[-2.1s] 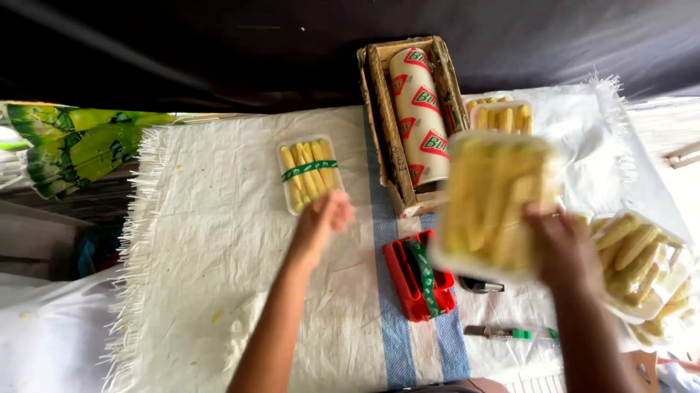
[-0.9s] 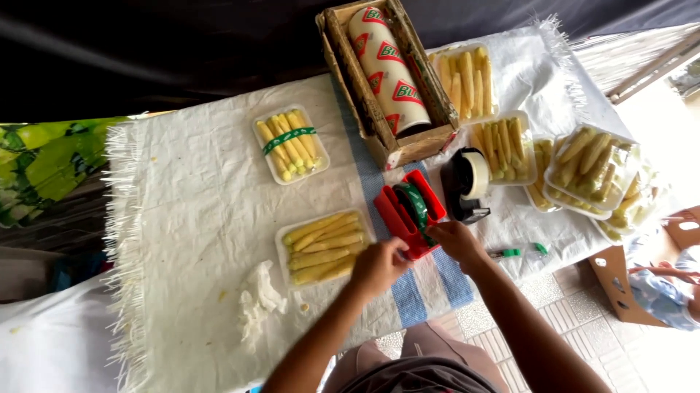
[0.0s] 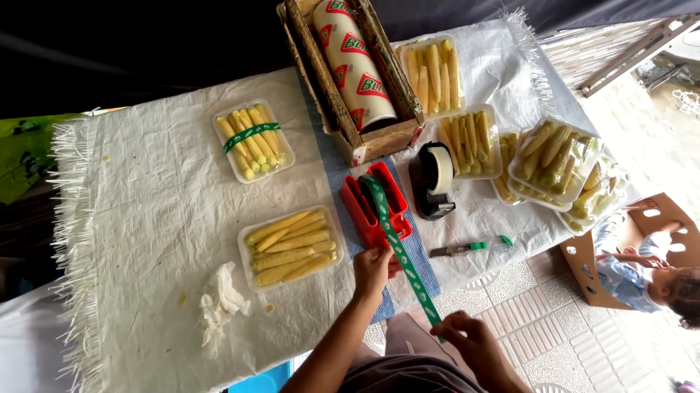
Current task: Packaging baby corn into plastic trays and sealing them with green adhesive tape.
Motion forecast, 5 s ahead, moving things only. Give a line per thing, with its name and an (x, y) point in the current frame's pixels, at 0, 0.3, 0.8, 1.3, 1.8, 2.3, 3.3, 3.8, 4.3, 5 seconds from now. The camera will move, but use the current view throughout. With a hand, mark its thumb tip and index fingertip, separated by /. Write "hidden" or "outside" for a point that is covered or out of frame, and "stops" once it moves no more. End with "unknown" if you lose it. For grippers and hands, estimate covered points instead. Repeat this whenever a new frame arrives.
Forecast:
wrapped tray of baby corn: (290, 248) (290, 248) (290, 248) (290, 248) (290, 248) (290, 248) (287, 246) (307, 275) (239, 191) (178, 175)
strip of green tape: (411, 273) (418, 291) (416, 302) (328, 262) (306, 246) (305, 247) (300, 249) (309, 281) (238, 184) (179, 164)
left hand: (391, 248)/(394, 258) (395, 243)/(400, 250) (393, 246)/(397, 259) (305, 223)/(296, 209) (291, 206)/(289, 206) (280, 201)/(280, 195) (293, 192)/(275, 224) (305, 217)/(307, 251) (185, 172)/(218, 173) (124, 142)/(139, 177)
right hand: (434, 326)/(433, 335) (438, 342)/(437, 351) (432, 341)/(428, 348) (341, 307)/(344, 319) (315, 288)/(314, 299) (313, 289)/(312, 301) (311, 279)/(313, 289) (319, 309)/(328, 283) (357, 256)/(362, 262) (462, 86)/(479, 82)

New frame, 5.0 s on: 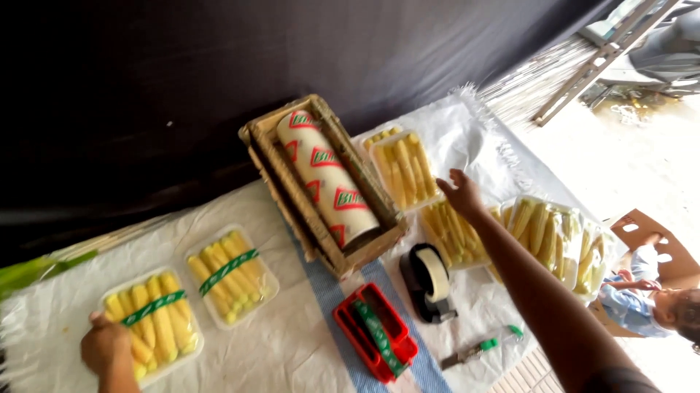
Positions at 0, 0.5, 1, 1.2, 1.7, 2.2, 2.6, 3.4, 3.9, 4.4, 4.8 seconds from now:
wrapped tray of baby corn: (406, 171) (403, 168) (449, 144) (382, 259) outside outside outside stops
strip of green tape: hidden hidden hidden hidden hidden hidden (393, 338) outside outside outside outside
left hand: (87, 308)/(107, 338) (100, 304)/(100, 328) (181, 318)/(182, 308) (252, 338)/(266, 309) (270, 391)/outside (304, 357)/(300, 356) (396, 369)/(385, 359) (410, 373)/(418, 376) (407, 362)/(414, 375) outside/(327, 367) (269, 358)/(269, 353)
right hand: (435, 181)/(450, 171) (405, 171)/(421, 165) (459, 167)/(453, 152) (405, 287)/(391, 258) outside (420, 346)/(413, 344) (400, 353)/(398, 350) outside outside outside outside

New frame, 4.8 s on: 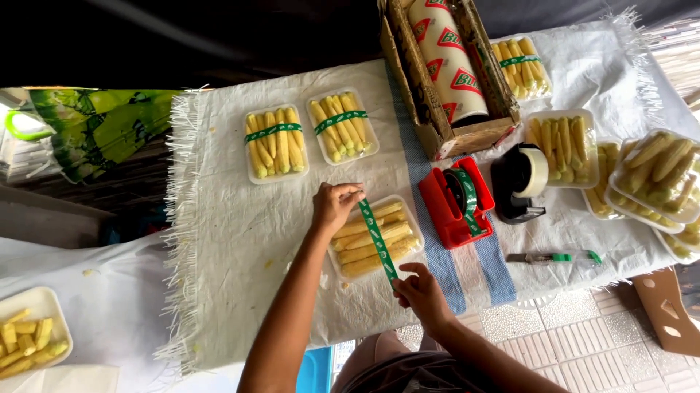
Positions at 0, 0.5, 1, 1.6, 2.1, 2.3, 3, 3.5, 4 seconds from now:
wrapped tray of baby corn: (373, 239) (373, 239) (377, 241) (379, 239) (389, 276) (324, 186) (273, 145) (272, 137) (272, 137)
strip of green tape: (378, 241) (380, 243) (383, 250) (376, 247) (375, 294) (323, 187) (274, 136) (270, 127) (270, 127)
left hand: (365, 192)/(364, 191) (365, 199)/(361, 197) (382, 200)/(367, 217) (373, 192)/(369, 219) (396, 218)/(397, 241) (286, 156)/(303, 168) (231, 120)/(237, 145) unknown
right hand: (396, 282)/(399, 270) (396, 279)/(401, 276) (394, 282)/(396, 268) (396, 273)/(400, 270) (416, 274)/(414, 271) (442, 266)/(444, 275) (562, 183)/(550, 189) (542, 70)/(544, 83) (533, 51)/(537, 71)

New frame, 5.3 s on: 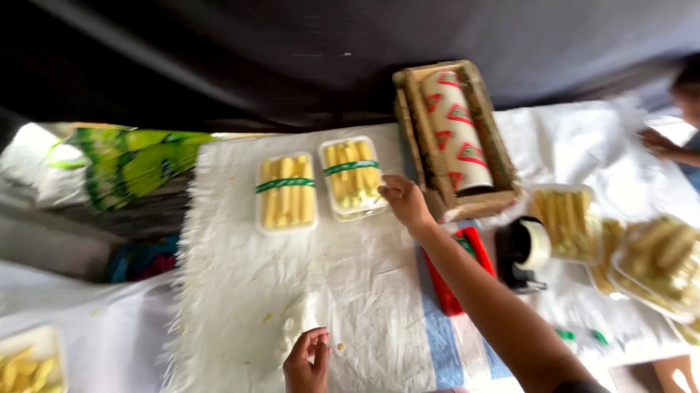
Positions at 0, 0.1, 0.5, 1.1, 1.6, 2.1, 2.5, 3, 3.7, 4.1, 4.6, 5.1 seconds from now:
wrapped tray of baby corn: (564, 223) (564, 223) (562, 220) (583, 204) (439, 256) (388, 253) (377, 286) (372, 297) stops
crumpled white tissue: (300, 318) (300, 318) (300, 318) (300, 318) (241, 345) (325, 349) (250, 363) (244, 369) stops
strip of green tape: hidden hidden hidden hidden hidden hidden hidden hidden (481, 296) (493, 350) (501, 377) (498, 386)
left hand: (322, 337)/(326, 332) (337, 331)/(343, 326) (396, 318)/(387, 337) (384, 334)/(375, 311) (272, 319)/(277, 302) (357, 344)/(365, 348) (279, 350)/(288, 348) (384, 334)/(380, 337) (468, 311)/(464, 302) (475, 318)/(479, 325) (488, 309)/(497, 319) (476, 317)/(480, 322)
right hand: (380, 188)/(383, 180) (425, 195)/(418, 187) (580, 225)/(603, 218) (582, 201)/(606, 202) (440, 262)/(453, 254) (383, 254)/(397, 246) (378, 286)/(386, 285) (401, 338)/(390, 341) (486, 305)/(486, 314) outside outside outside

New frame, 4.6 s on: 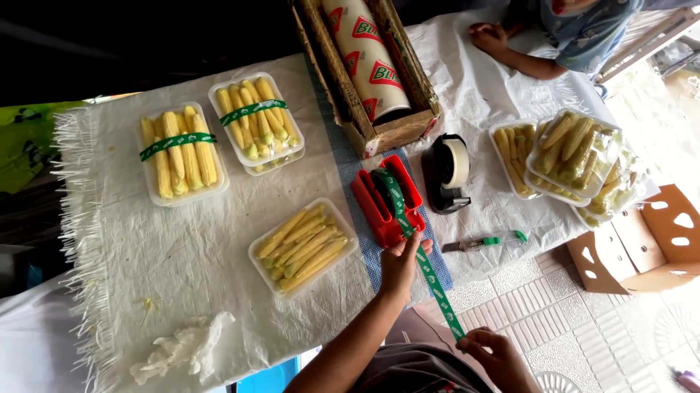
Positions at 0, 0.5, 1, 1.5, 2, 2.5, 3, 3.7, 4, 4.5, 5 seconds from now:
wrapped tray of baby corn: (303, 247) (303, 247) (303, 247) (303, 247) (303, 247) (310, 250) (301, 251) (334, 283) (266, 132) (260, 118) (252, 114)
strip of green tape: (439, 291) (440, 299) (338, 251) (313, 249) (315, 251) (321, 259) (310, 257) (324, 302) (272, 129) (259, 111) (250, 107)
left hand: (418, 232)/(429, 239) (412, 242)/(416, 245) (311, 218)/(305, 198) (283, 207)/(284, 208) (270, 204)/(263, 188) (311, 204)/(295, 233) (293, 202)/(273, 233) (318, 225)/(332, 255) (209, 108)/(237, 131) (211, 99)/(215, 122) (229, 132)/(227, 140)
right hand: (459, 341)/(460, 352) (464, 339)/(460, 347) (366, 292)/(375, 307) (337, 289)/(339, 301) (337, 292)/(340, 303) (338, 295)/(341, 306) (334, 283)/(337, 295) (346, 276)/(351, 280) (387, 272)/(391, 287) (527, 233)/(513, 224) (600, 167)/(590, 177)

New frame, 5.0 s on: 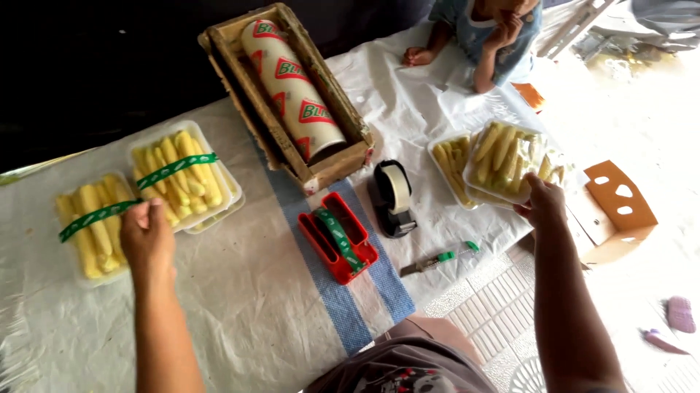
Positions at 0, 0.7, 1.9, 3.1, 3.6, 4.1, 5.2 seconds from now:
wrapped tray of baby corn: (505, 159) (285, 250) (246, 287) (246, 287) (246, 287) (246, 287) (243, 294)
strip of green tape: hidden hidden (354, 256) (398, 323) (276, 304) (257, 290) (252, 305)
left hand: (153, 200)/(155, 207) (233, 280)/(257, 273) (361, 276)/(345, 263) (362, 274)/(370, 278) (254, 268)/(250, 254) (235, 245)/(229, 238) (233, 249)/(228, 275)
right hand: (527, 174)/(521, 183) (339, 257)/(331, 260) (344, 252)/(351, 252) (427, 365)/(425, 371) (309, 351)/(318, 368) (278, 333)/(277, 345) (277, 334)/(276, 345)

